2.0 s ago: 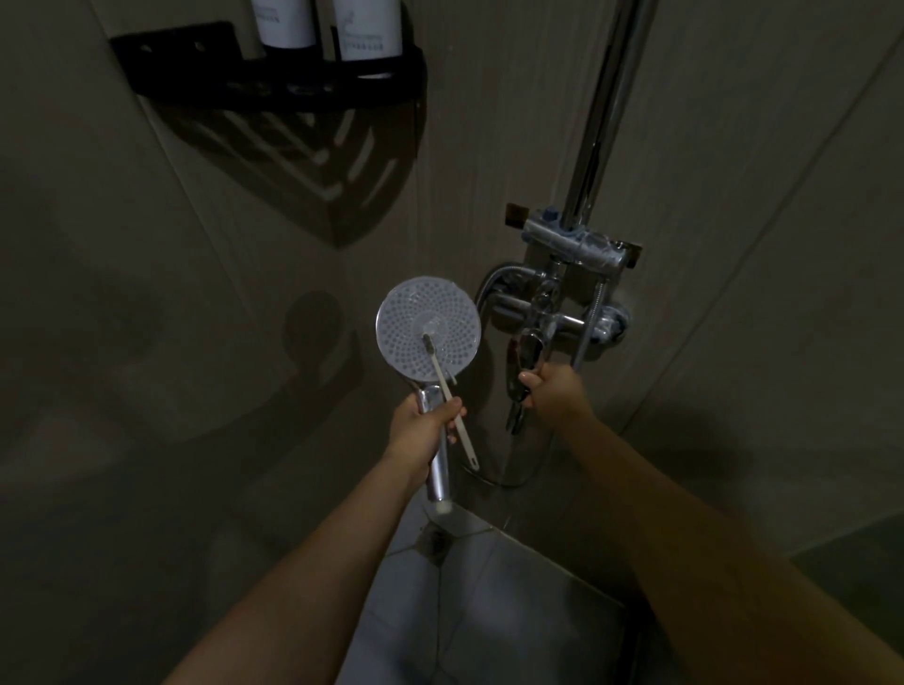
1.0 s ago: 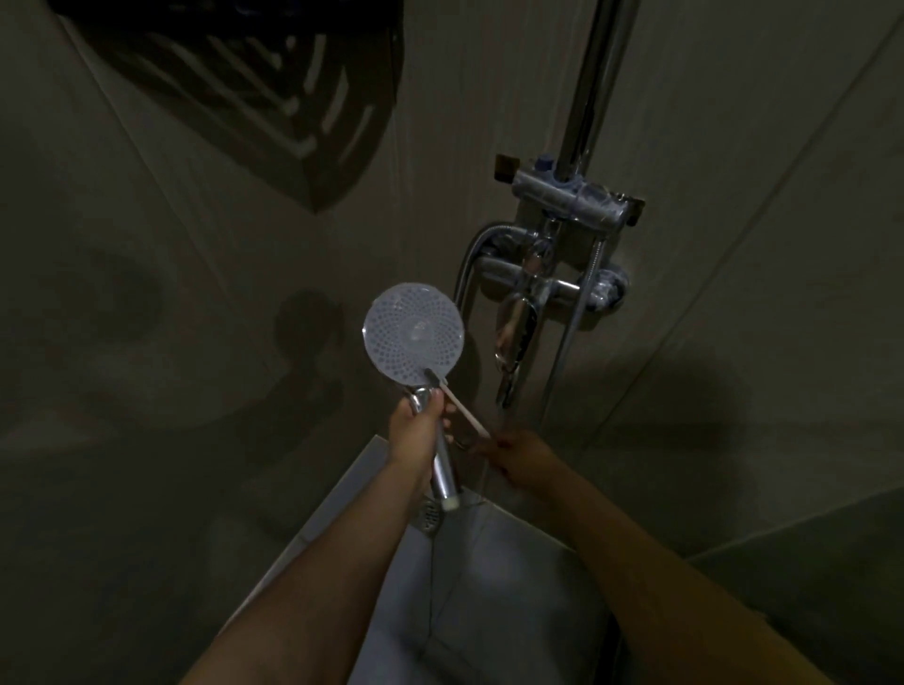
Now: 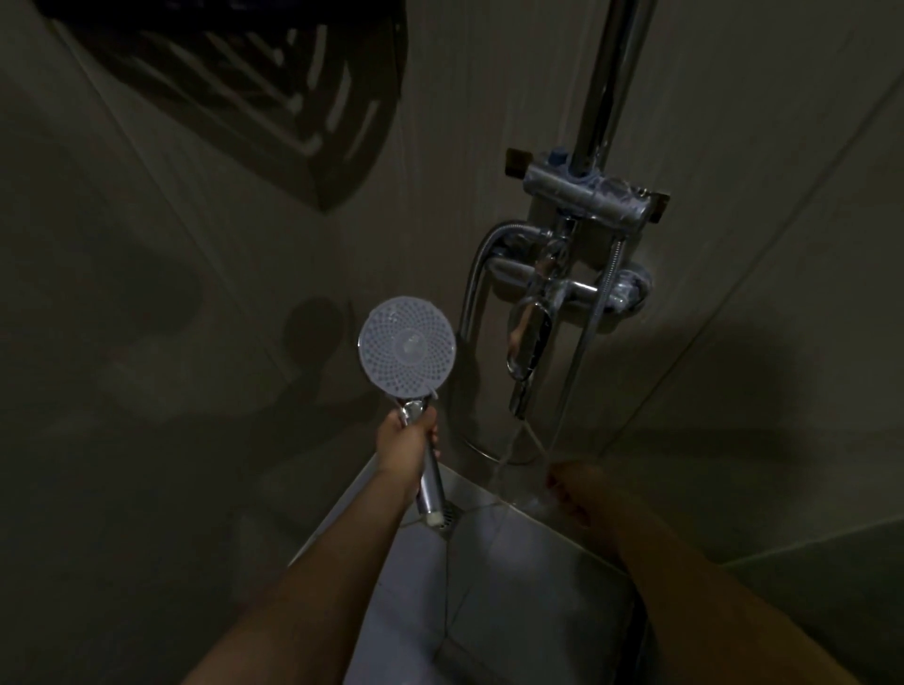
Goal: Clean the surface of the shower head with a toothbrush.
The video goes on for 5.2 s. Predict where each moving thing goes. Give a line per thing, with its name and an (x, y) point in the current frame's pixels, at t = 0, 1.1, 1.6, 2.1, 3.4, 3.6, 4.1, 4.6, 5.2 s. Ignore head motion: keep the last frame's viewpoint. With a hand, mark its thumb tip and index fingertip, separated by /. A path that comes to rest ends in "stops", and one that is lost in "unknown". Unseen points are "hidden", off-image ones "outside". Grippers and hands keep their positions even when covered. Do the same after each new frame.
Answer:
round chrome shower head: (408, 362) (333, 290) (182, 115) outside outside outside hidden hidden hidden
white toothbrush: (542, 452) (455, 342) (185, 0) outside hidden hidden hidden hidden hidden
left hand: (433, 411)/(432, 416) (367, 348)/(363, 358) (252, 225)/(231, 224) (70, 27)/(11, 1) outside outside outside outside outside
right hand: (555, 484)/(554, 490) (472, 355)/(453, 366) (277, 83)/(254, 77) outside unknown

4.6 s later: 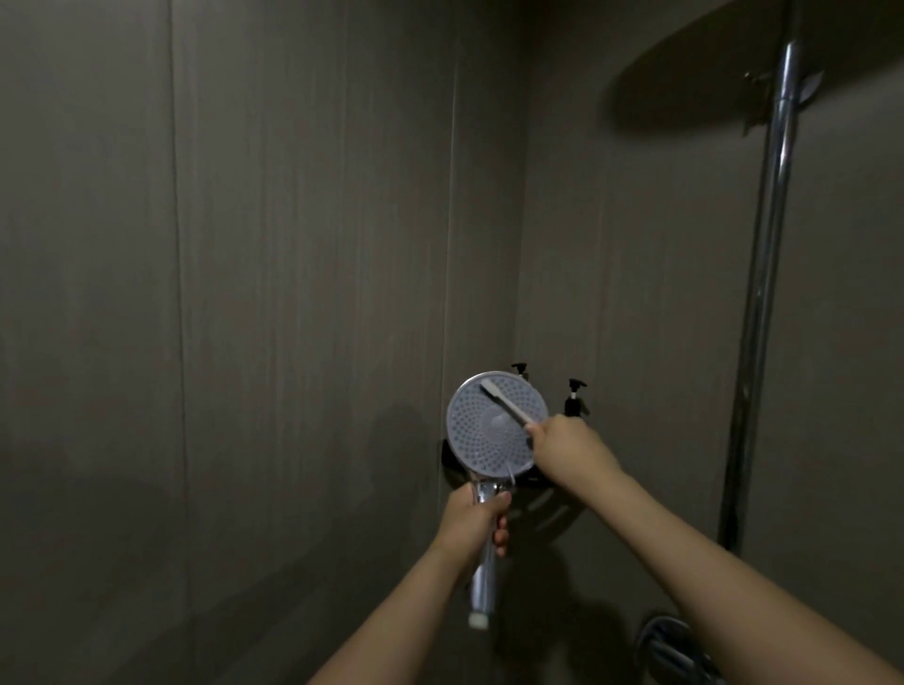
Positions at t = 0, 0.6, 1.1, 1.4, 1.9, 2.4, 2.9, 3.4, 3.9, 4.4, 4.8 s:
round chrome shower head: (496, 439) (502, 441) (492, 446) (491, 448) (502, 447) (492, 442) (497, 460) (510, 460) (503, 431) (513, 323) (526, 337)
white toothbrush: (517, 411) (528, 408) (505, 470) (544, 429) (546, 444) (534, 462) (513, 480) (540, 440) (550, 419) (558, 318) (554, 301)
left hand: (506, 500)/(502, 501) (510, 505)/(505, 507) (507, 508)/(506, 509) (508, 509)/(501, 510) (513, 511)/(508, 515) (506, 506)/(502, 509) (508, 521)/(503, 524) (515, 522)/(508, 524) (505, 493)/(497, 495) (512, 392)/(501, 396) (517, 404)/(506, 403)
right hand: (526, 433)/(524, 463) (530, 433)/(529, 461) (541, 460)/(538, 484) (557, 461)/(555, 478) (560, 465)/(563, 495) (554, 476)/(571, 506) (539, 479)/(548, 497) (547, 458)/(557, 479) (562, 428)/(580, 462) (568, 326)/(579, 360) (565, 313)/(574, 355)

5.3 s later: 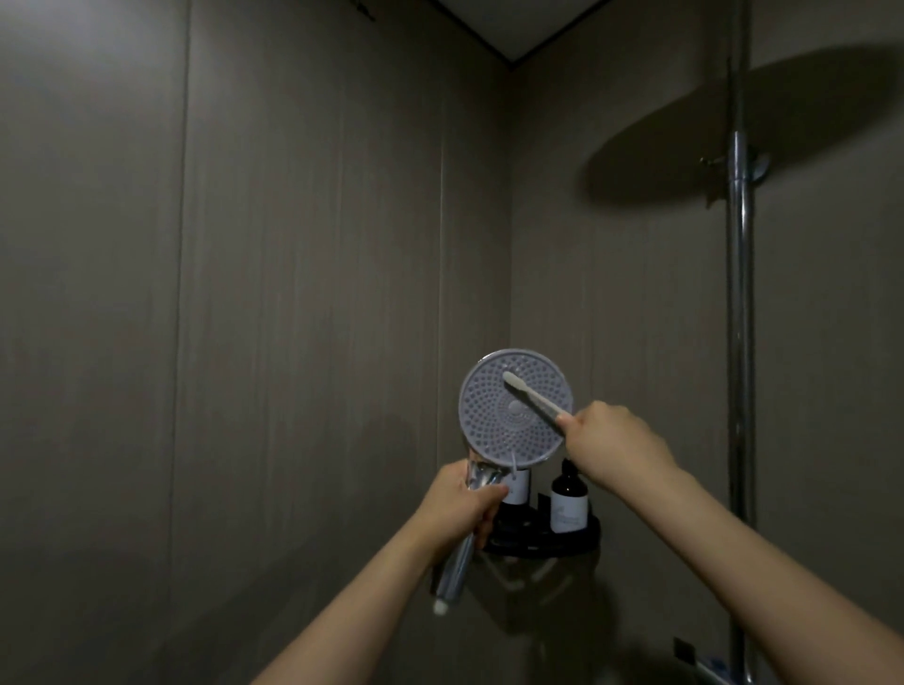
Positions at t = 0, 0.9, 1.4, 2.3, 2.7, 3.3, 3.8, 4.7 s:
round chrome shower head: (511, 422) (495, 433) (486, 419) (472, 413) (478, 413) (449, 404) (437, 409) (415, 430)
white toothbrush: (544, 401) (549, 444) (513, 554) (518, 538) (499, 562) (540, 576) (523, 557) (527, 567)
left hand: (503, 488)/(491, 487) (466, 449)/(507, 506) (439, 438)/(508, 483) (444, 437)/(495, 479) (448, 438)/(501, 476) (455, 442)/(474, 465) (458, 450)/(461, 470) (442, 461)/(447, 482)
right hand: (555, 407)/(572, 436) (568, 457)/(577, 494) (531, 557)/(566, 588) (530, 536)/(550, 552) (517, 557)/(549, 584) (552, 570)/(578, 578) (538, 554)/(556, 561) (545, 553)/(562, 557)

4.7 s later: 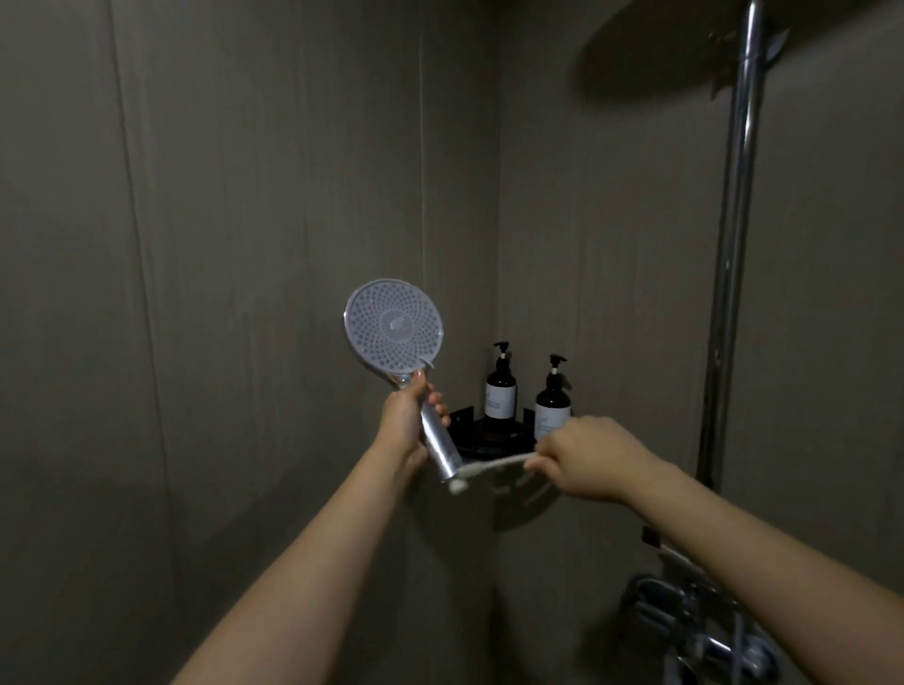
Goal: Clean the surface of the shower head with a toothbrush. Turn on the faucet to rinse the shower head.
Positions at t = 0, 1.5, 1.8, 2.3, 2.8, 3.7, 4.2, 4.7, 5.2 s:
round chrome shower head: (397, 340) (399, 367) (417, 359) (436, 341) (437, 348) (507, 504) (598, 613) (599, 653) outside
white toothbrush: (506, 462) (516, 406) (502, 394) (485, 431) (479, 433) (479, 433) (479, 433) hidden hidden
left hand: (425, 371)/(430, 390) (404, 394)/(425, 415) (420, 383)/(440, 401) (432, 361)/(455, 379) (431, 366)/(456, 384) (511, 543)/(520, 539) (604, 653)/(614, 653) outside outside
right hand: (523, 449)/(540, 454) (534, 438)/(531, 440) (515, 409)/(516, 417) (488, 438)/(496, 435) (483, 406)/(493, 417) (535, 488)/(533, 476) (702, 619)/(698, 641) (664, 677)/outside (664, 677)/outside

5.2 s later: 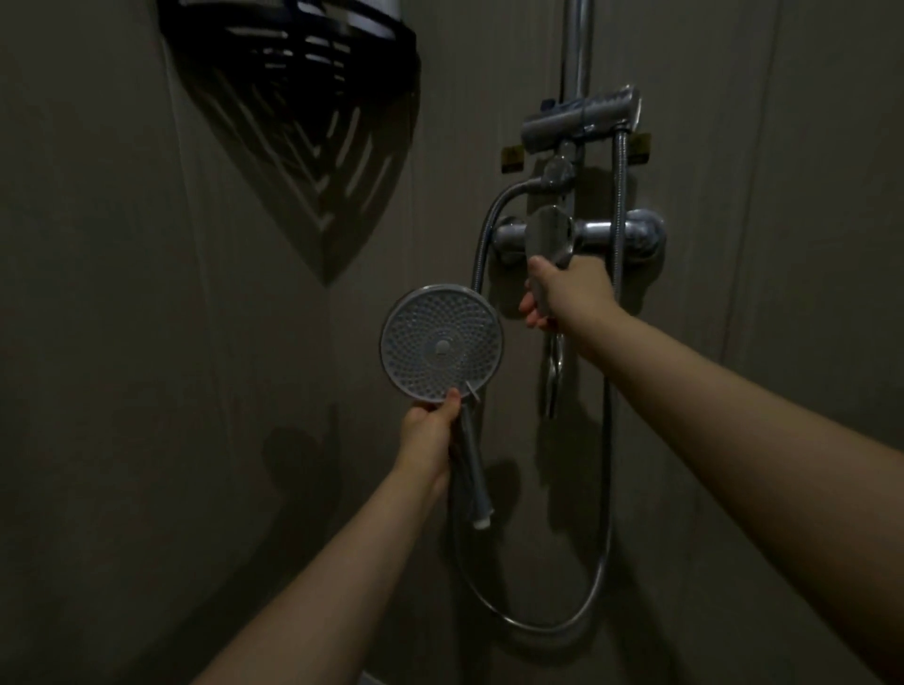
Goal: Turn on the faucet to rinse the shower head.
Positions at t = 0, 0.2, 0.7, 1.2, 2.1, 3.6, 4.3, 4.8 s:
round chrome shower head: (444, 359) (453, 387) (472, 443) (498, 458) (531, 533) (516, 440) (516, 502) (526, 527)
left hand: (456, 392)/(464, 388) (458, 419)/(461, 424) (454, 469)/(453, 463) (474, 461)/(471, 477) (525, 504)/(495, 514) (509, 470)/(508, 463) (478, 486)/(481, 493) (514, 503)/(487, 514)
right hand: (533, 256)/(526, 282) (531, 253)/(523, 280) (533, 247)/(536, 276) (522, 485)/(553, 438) (521, 449)/(530, 451) (499, 537)/(492, 530) (582, 574)/(599, 560) (585, 639)/(606, 650)

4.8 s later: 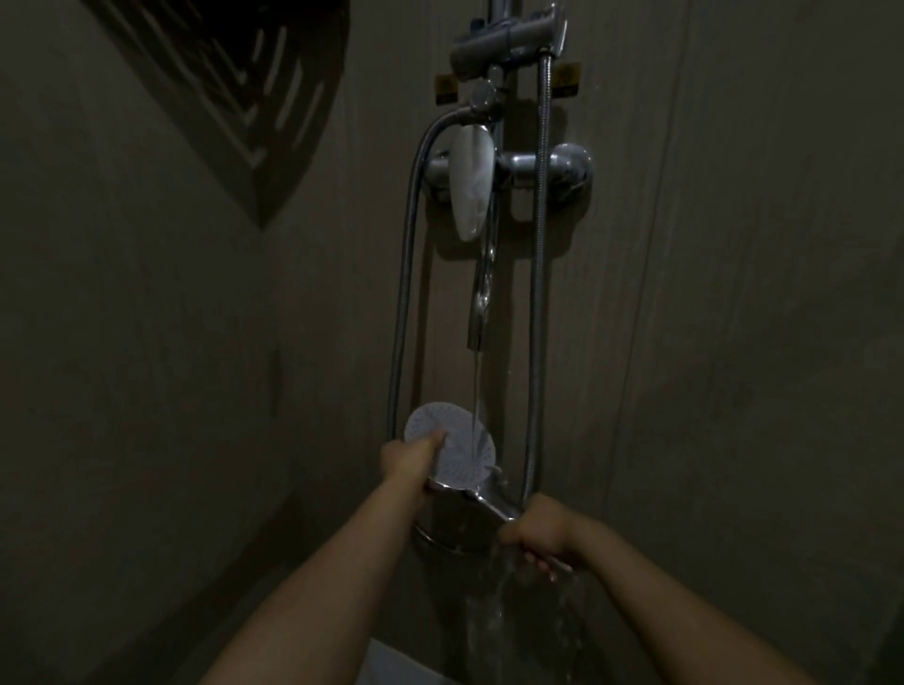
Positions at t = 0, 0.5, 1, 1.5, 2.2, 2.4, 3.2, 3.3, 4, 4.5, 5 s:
round chrome shower head: (458, 456) (479, 454) (472, 447) (448, 435) (436, 432) (444, 423) (394, 417) (404, 415) (457, 451) (430, 400) (384, 356)
left hand: (448, 435)/(424, 449) (449, 480)/(457, 476) (459, 442)/(473, 442) (431, 476)/(429, 483) (416, 475)/(413, 478) (429, 468)/(426, 472) (460, 426)/(464, 421) (466, 435)/(469, 429) (428, 477)/(406, 483) (413, 413)/(416, 450) (398, 387)/(413, 394)
right hand: (506, 549)/(522, 555) (560, 437)/(549, 419) (506, 470)/(525, 530) (482, 465)/(494, 480) (484, 396)/(472, 421) (463, 415)/(470, 409) (499, 470)/(507, 453) (498, 493)/(516, 482) (499, 411)/(510, 434) (519, 236)/(499, 268) (464, 209)/(460, 199)

